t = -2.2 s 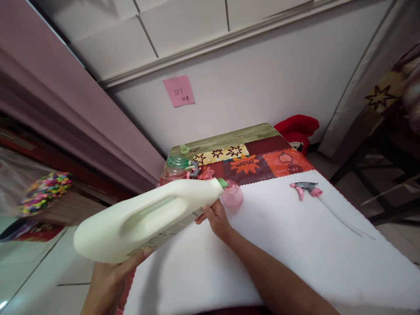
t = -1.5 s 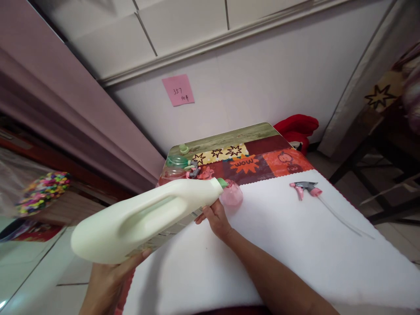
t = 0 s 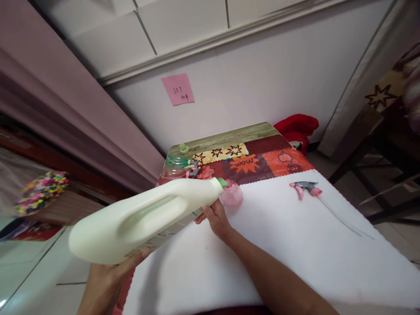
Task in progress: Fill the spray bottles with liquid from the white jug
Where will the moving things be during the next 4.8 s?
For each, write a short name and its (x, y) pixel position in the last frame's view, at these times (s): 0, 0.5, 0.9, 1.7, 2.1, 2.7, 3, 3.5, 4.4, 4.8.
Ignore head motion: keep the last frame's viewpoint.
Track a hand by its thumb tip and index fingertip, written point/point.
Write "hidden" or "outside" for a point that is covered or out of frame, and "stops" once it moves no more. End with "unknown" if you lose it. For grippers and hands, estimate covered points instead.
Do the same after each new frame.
white jug with green spout: (147, 219) (147, 219) (146, 219) (153, 218) (166, 208) (158, 211) stops
left hand: (150, 249)/(134, 217) (149, 245)/(133, 216) (149, 245)/(135, 219) (154, 241)/(140, 218) (162, 241)/(154, 218) (178, 249)/(180, 247) (192, 256)/(191, 239) (194, 250)/(192, 234) stops
right hand: (201, 206)/(202, 199) (201, 206)/(202, 199) (201, 206)/(201, 199) (190, 221)/(192, 208) (172, 221)/(185, 188) (157, 225)/(166, 191) (201, 245)/(204, 229) (316, 189)/(323, 186) (310, 194)/(315, 191) (311, 194)/(315, 190)

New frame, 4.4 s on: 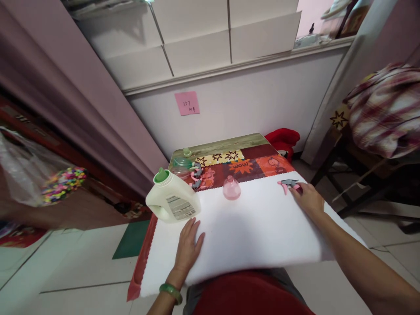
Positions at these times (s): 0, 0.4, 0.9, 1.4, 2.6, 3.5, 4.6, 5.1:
pink translucent bottle: (231, 188) (231, 188) (231, 189) hidden (229, 198) (228, 201) (224, 199) (224, 199)
pink and grey spray head with tube: (291, 185) (289, 185) (289, 176) (300, 129) (249, 153) (242, 156) (250, 156) (250, 157)
left hand: (201, 233)/(200, 222) (201, 233)/(200, 222) (241, 202)/(221, 183) unknown
right hand: (292, 188)/(296, 187) (292, 188)/(296, 185) (289, 179)/(291, 180) (279, 131)/(278, 130) (237, 160)/(235, 157) (234, 157)/(225, 165) (239, 160)/(229, 166) (240, 160)/(230, 166)

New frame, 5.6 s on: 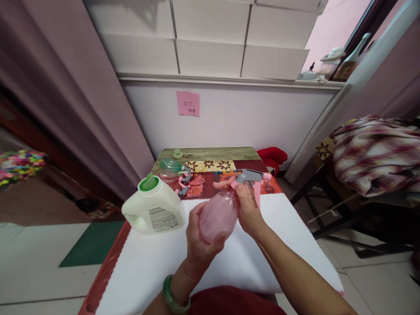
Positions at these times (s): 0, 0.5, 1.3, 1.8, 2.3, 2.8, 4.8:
pink translucent bottle: (219, 216) (218, 215) (222, 221) (222, 220) (223, 225) (220, 216) (265, 180)
pink and grey spray head with tube: (248, 184) (240, 187) (230, 177) (234, 175) (233, 179) (236, 177) (273, 167)
left hand: (224, 227)/(207, 205) (229, 226)/(206, 199) (227, 233)/(220, 203) (232, 232)/(219, 203) (225, 239)/(222, 207) (230, 229)/(214, 201) (223, 222)/(217, 205)

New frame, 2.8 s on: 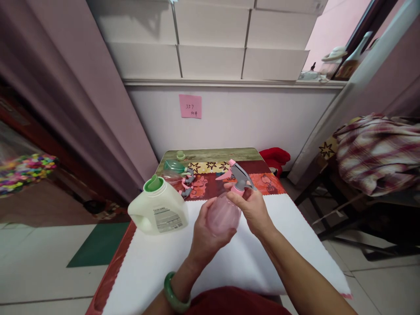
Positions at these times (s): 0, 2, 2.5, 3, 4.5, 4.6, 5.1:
pink translucent bottle: (223, 215) (268, 180) (266, 174) (270, 176) stops
pink and grey spray head with tube: (239, 177) (276, 168) (272, 161) stops
pink translucent bottle: (172, 179) (172, 179) (172, 179) (172, 179) (218, 200) (221, 212) (223, 237)
pink and grey spray head with tube: (186, 192) (186, 192) (186, 192) (186, 192) (245, 186) (241, 188) (241, 201)
left hand: (233, 228)/(218, 201) (226, 223)/(220, 205) (227, 223)/(220, 205) (231, 229)/(221, 208) (215, 211)/(207, 199) (211, 209)/(211, 200) (209, 225)/(221, 222)
right hand: (228, 192)/(228, 187) (264, 184)/(271, 176) (266, 174)/(271, 167) (257, 183)/(265, 177) (237, 194)/(236, 191) (236, 199)/(235, 198) (236, 214)/(233, 208)

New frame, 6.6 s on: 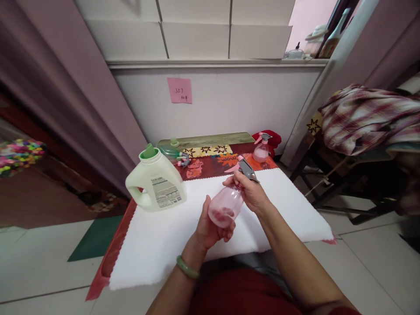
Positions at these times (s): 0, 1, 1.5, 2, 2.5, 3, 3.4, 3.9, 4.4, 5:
white jug with green spout: (156, 183) (156, 183) (156, 183) (156, 183) (156, 183) (156, 183) (156, 183) (157, 184) (156, 185) (154, 202)
pink translucent bottle: (225, 206) (204, 186) (218, 179) (221, 178) (217, 176) (215, 179) stops
pink and grey spray head with tube: (245, 169) (272, 166) (271, 173) stops
left hand: (208, 196)/(233, 216) (200, 191)/(203, 188) (226, 184)/(211, 172) (227, 185)/(214, 170) (224, 184)/(210, 170) (222, 194)/(207, 178) (166, 216)/(159, 214) (166, 224)/(160, 223) (154, 220)/(158, 220) (135, 227)/(148, 206)
right hand: (235, 170)/(232, 181) (273, 174)/(275, 169) (271, 181)/(275, 170) (257, 190)/(257, 182) (258, 191)/(257, 183) (259, 191)/(260, 180) (206, 189)/(214, 162) (133, 167)/(153, 158) (164, 158)/(174, 158) (192, 166)/(189, 165)

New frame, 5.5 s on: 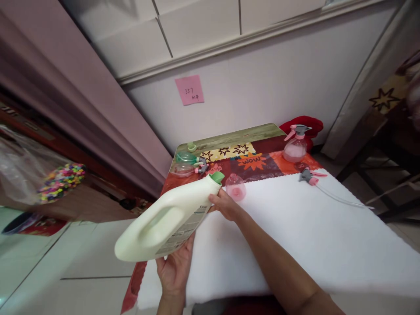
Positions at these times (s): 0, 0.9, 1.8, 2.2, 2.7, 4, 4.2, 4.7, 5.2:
white jug with green spout: (169, 219) (164, 215) (161, 209) (160, 207) (158, 206) stops
left hand: (156, 249)/(167, 221) (148, 238)/(156, 212) (141, 229)/(150, 205) (138, 227)/(150, 203) (136, 224)/(150, 202) stops
right hand: (207, 198)/(202, 188) (211, 194)/(207, 186) (214, 191)/(209, 182) stops

